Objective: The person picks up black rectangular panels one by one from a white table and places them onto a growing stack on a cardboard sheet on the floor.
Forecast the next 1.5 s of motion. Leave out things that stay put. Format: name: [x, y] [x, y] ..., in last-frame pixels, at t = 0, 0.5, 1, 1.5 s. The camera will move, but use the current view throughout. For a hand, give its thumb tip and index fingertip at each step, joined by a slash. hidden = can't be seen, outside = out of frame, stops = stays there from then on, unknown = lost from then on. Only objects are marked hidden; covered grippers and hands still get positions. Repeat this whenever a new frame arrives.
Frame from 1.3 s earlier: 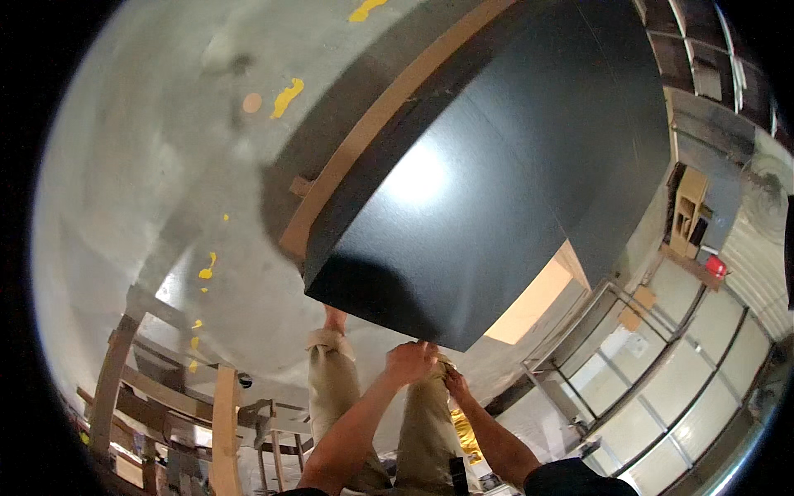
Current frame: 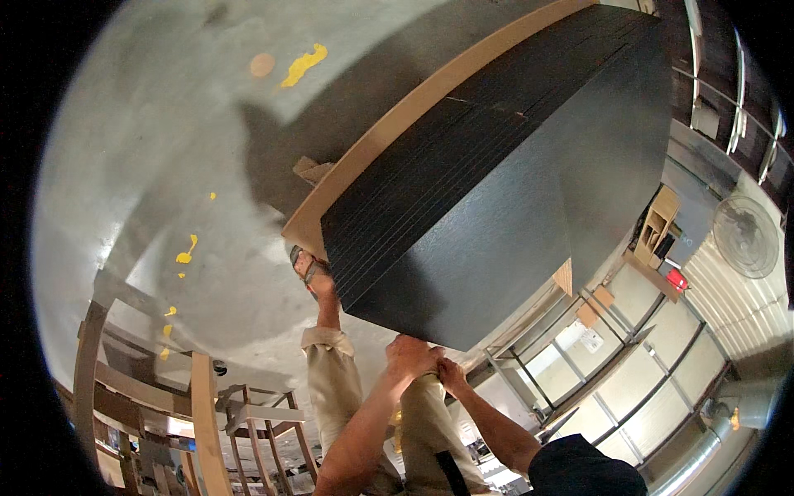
black rectangular panel: [469, 254] [467, 246] [449, 224] [414, 198]
left hand: [440, 350]/[426, 338] [443, 345]/[433, 335] [427, 349]/[409, 329] [422, 356]/[407, 337]

